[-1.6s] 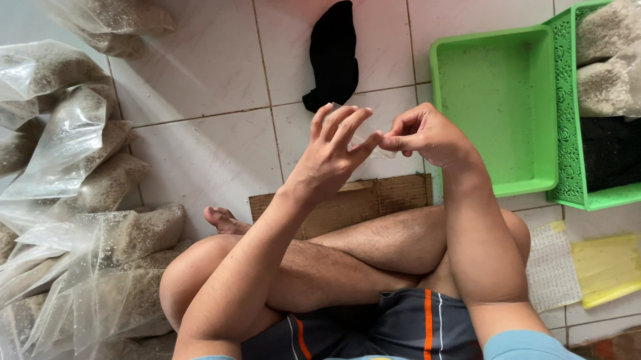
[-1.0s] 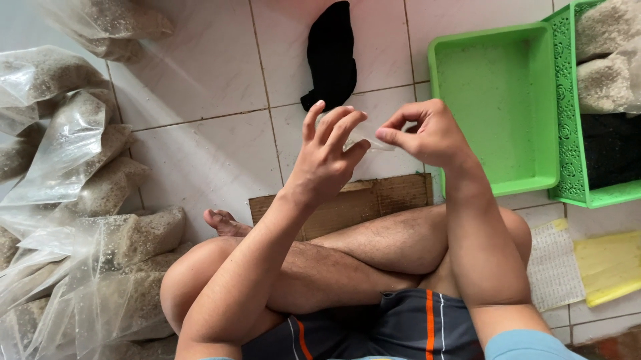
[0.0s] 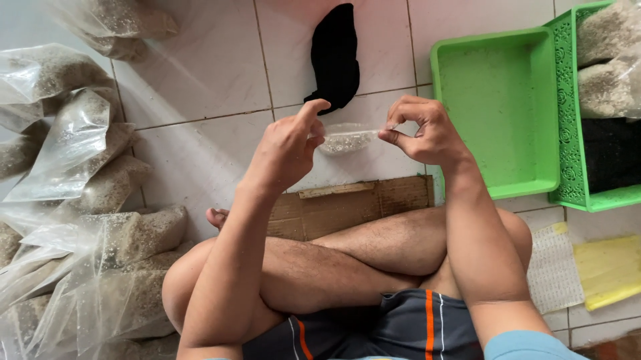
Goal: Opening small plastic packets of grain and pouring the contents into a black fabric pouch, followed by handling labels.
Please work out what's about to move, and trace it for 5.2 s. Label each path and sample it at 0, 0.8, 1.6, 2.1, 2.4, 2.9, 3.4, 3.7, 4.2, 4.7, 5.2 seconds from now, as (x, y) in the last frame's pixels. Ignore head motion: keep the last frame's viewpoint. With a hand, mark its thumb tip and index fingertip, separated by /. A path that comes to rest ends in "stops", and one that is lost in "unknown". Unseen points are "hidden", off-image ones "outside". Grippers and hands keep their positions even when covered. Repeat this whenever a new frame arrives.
small clear zip bag of grain: (347, 138) (360, 137) (368, 139) stops
white label sheet with yellow corner: (553, 267) (553, 267) (553, 267) (553, 267) (553, 267) (553, 267) (560, 268) outside outside (415, 332) (409, 339)
left hand: (319, 139)/(328, 103) (330, 143)/(335, 113) (304, 160)/(285, 133) (309, 172)/(292, 145) (308, 172)/(290, 146) (308, 177)/(292, 146) (308, 182)/(298, 147) (309, 194)/(308, 160) (331, 190)/(333, 173) (382, 259)/(382, 234) (390, 255)/(383, 241)
right hand: (379, 135)/(392, 134) (393, 140)/(400, 122) (542, 237)/(561, 239) (542, 217)/(572, 209) (541, 212)/(576, 200) (534, 212)/(559, 198) (560, 222)/(583, 211) outside (537, 352)/(569, 316) (396, 255)/(400, 224) (420, 238)/(424, 236)

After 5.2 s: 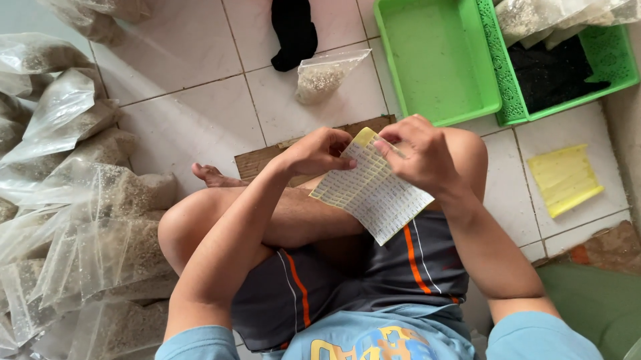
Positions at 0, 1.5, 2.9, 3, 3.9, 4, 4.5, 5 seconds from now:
white label sheet with yellow corner: (373, 188) (369, 192) (365, 189) (365, 189) (368, 188) (368, 187) (381, 179) (384, 179)
small white sticker label: hidden hidden hidden hidden hidden (377, 152) (443, 152) (460, 155)
left hand: (358, 168)/(351, 160) (361, 160)/(369, 158) (370, 153)/(363, 154) (369, 153)/(364, 154) (366, 152)/(362, 152) (365, 151)/(361, 151) (360, 154)/(364, 153) (362, 153)/(360, 149)
right hand: (377, 142)/(379, 137) (370, 158)/(368, 150) (369, 153)/(372, 149) (370, 153)/(373, 149) (378, 155)/(378, 152) (379, 155)/(380, 153) (448, 156)/(452, 143) (463, 162)/(470, 147)

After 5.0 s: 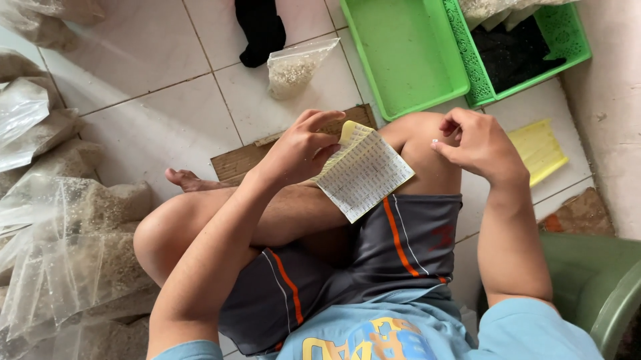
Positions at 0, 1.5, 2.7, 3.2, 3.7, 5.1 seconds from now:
small clear zip bag of grain: (295, 69) (295, 69) (295, 69) (295, 69) (291, 84) (279, 78)
white label sheet with yellow corner: (363, 172) (473, 172) (489, 178) stops
small white sticker label: (435, 143) (444, 143) (439, 146) (422, 137) (299, 83) (275, 59)
left hand: (339, 147)/(337, 144) (307, 115)/(303, 98) (271, 109)/(264, 87) (273, 110)/(260, 87) (283, 82)/(276, 70) (267, 69)/(276, 78)
right hand: (439, 150)/(445, 134) (496, 165)/(499, 159) (432, 154)/(438, 145) (424, 140)/(425, 137) (316, 97)/(314, 86) (295, 75)/(306, 72)

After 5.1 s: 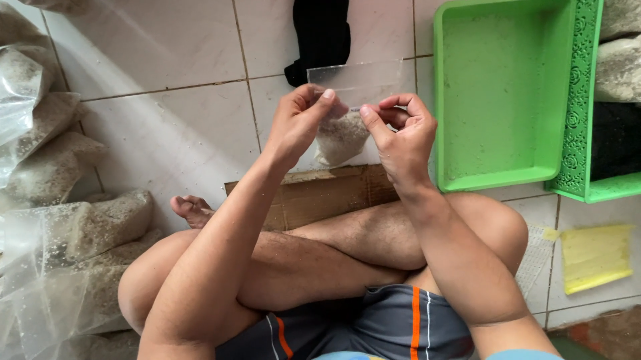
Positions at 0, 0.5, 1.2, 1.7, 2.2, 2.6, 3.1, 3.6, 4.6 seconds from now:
small clear zip bag of grain: (348, 115) (348, 116) (350, 116) (347, 115) (350, 116) (351, 117) (353, 116) (360, 120) (367, 129)
left hand: (333, 92)/(341, 102) (343, 109)/(341, 102) (350, 114)/(344, 107) (350, 110)/(341, 105) (351, 112)/(342, 107) (350, 115)/(341, 105) (354, 112)/(342, 97) (355, 122)/(345, 92) (362, 130)/(352, 92)
right hand: (366, 106)/(384, 105) (366, 104)/(383, 105) (363, 104)/(379, 106) (361, 115)/(378, 109) (364, 107)/(383, 102) (365, 107)/(383, 105) (366, 100)/(406, 89) (381, 132)/(393, 72) (372, 133)/(380, 74)

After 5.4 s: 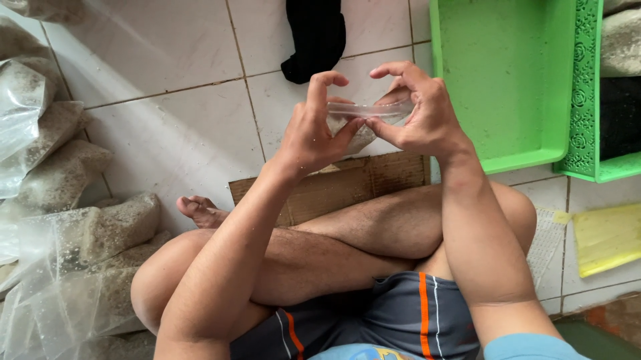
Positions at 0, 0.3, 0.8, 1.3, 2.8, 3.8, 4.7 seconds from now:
small clear zip bag of grain: (363, 124) (364, 123) (365, 126) (362, 129) (362, 128) (366, 128) (368, 136)
left hand: (357, 124)/(338, 80) (356, 124)/(340, 78) (351, 128)/(342, 70) (358, 136)/(357, 82) (355, 136)/(352, 79) (359, 127)/(353, 77) (363, 130)/(356, 85)
right hand: (368, 124)/(375, 71) (368, 124)/(376, 72) (384, 133)/(382, 92) (373, 127)/(365, 91) (375, 122)/(364, 85) (371, 125)/(365, 81) (382, 129)/(375, 97)

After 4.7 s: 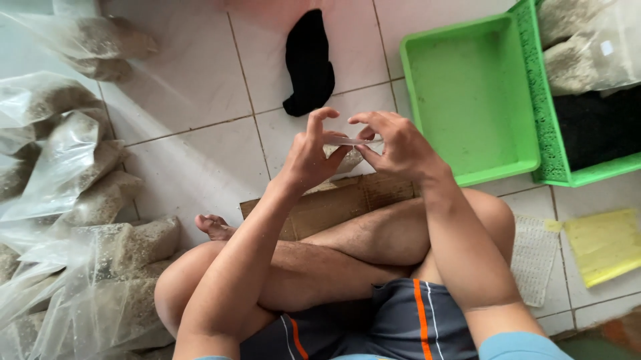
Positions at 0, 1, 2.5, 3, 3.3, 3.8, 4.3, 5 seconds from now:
small clear zip bag of grain: (349, 152) (359, 161) outside outside outside outside outside hidden
left hand: (346, 149)/(334, 113) (302, 186)/(289, 148) (294, 175)/(283, 150) (288, 177)/(276, 153) (288, 177)/(277, 152) (287, 181)/(278, 153) (289, 181)/(277, 154) (279, 172)/(269, 149)
right hand: (359, 146)/(349, 121) (384, 142)/(383, 134) outside outside outside outside outside (552, 113)/(566, 108)

